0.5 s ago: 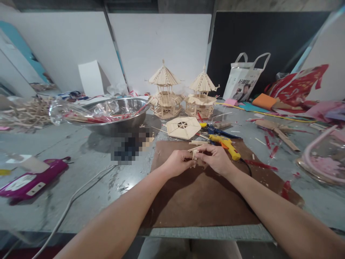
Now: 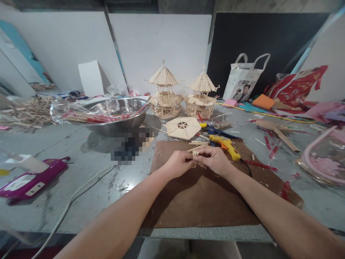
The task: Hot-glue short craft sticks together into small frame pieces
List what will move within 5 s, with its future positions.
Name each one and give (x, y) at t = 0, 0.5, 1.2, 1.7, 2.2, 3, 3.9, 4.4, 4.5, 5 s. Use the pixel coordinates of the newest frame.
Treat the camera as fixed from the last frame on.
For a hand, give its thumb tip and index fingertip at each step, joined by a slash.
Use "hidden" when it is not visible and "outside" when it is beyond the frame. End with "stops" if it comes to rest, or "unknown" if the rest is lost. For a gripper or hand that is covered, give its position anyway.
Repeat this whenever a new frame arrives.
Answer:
bunch of short craft sticks: (195, 153) (196, 153) (197, 153) (196, 155) (200, 149) (198, 147) (181, 139) (181, 139) stops
yellow hot glue gun: (226, 145) (226, 145) (226, 145) (226, 145) (226, 145) (226, 145) (225, 143) (225, 129) (221, 131) (209, 140)
left hand: (197, 163)/(197, 165) (198, 163)/(195, 167) (198, 163)/(199, 166) (198, 163)/(198, 167) (199, 157)/(199, 164) (195, 152)/(195, 157) (182, 143)/(180, 149) stops
right hand: (195, 158)/(191, 158) (195, 160)/(194, 160) (195, 158)/(195, 161) (196, 154)/(196, 156) (204, 144)/(206, 150) (205, 143)/(205, 147) (221, 144)/(228, 151) (220, 137)/(219, 136) (215, 142)/(212, 141) (205, 150)/(202, 144)

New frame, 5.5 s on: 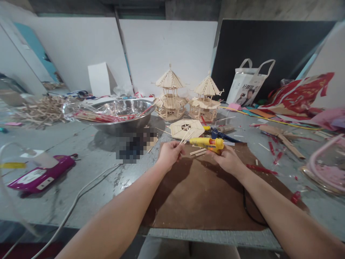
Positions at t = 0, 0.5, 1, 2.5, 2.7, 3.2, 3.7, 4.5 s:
yellow hot glue gun: (211, 143) (212, 142) (214, 141) (224, 134) (224, 134) (220, 137) (224, 134) (230, 138)
right hand: (207, 153)/(204, 148) (208, 151)/(206, 148) (209, 149)/(208, 144) (219, 140)/(219, 143) (219, 140)/(220, 145) (216, 143)/(218, 147) (220, 139)/(221, 145) (227, 136)/(226, 143)

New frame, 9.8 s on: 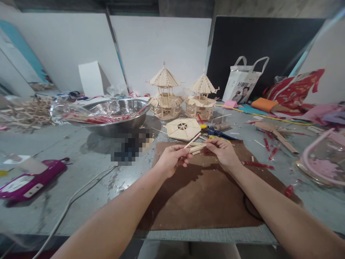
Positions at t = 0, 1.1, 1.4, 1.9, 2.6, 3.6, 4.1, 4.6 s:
right hand: (207, 145)/(205, 143) (207, 145)/(206, 143) (207, 145)/(206, 143) (207, 145)/(206, 143) (207, 145)/(205, 143) (207, 145)/(206, 143) (207, 145)/(205, 143) (202, 151)/(198, 148)

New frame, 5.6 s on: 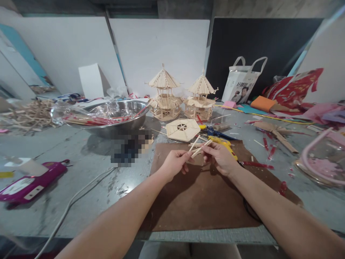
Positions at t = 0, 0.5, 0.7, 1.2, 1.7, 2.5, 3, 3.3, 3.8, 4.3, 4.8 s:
bunch of short craft sticks: (198, 147) (197, 147) (190, 142) (189, 141) (190, 141) (198, 150) stops
left hand: (194, 153)/(195, 159) (194, 152)/(193, 159) (190, 149)/(190, 155) (189, 149)/(189, 156) (187, 149)/(189, 156) (193, 155)/(194, 153) (194, 154)/(191, 162) stops
right hand: (203, 147)/(201, 147) (203, 145)/(201, 148) (217, 136)/(214, 139) (209, 142)/(207, 143) (207, 143)/(206, 145) (205, 145)/(203, 146) (203, 147)/(201, 146) (197, 154)/(197, 153) stops

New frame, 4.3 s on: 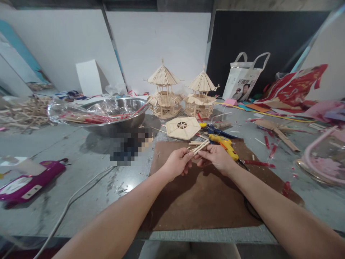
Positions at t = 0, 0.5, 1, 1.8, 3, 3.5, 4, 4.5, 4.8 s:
bunch of short craft sticks: (200, 147) (200, 147) (200, 147) (198, 145) (191, 140) (188, 138) stops
yellow hot glue gun: (226, 145) (226, 145) (226, 145) (226, 145) (226, 145) (224, 146) (222, 140) (234, 128) (221, 136)
left hand: (195, 153)/(193, 159) (195, 155)/(193, 159) (196, 155)/(193, 159) (194, 150)/(192, 157) (189, 148)/(188, 152) (185, 146)/(184, 150) (185, 146)/(183, 148) stops
right hand: (197, 153)/(196, 154) (198, 153)/(198, 155) (199, 152)/(199, 154) (198, 159)/(196, 161) (220, 135)/(217, 137) (220, 141)/(227, 145) (222, 141)/(227, 139) (226, 133)/(227, 133) (212, 145)/(212, 143)

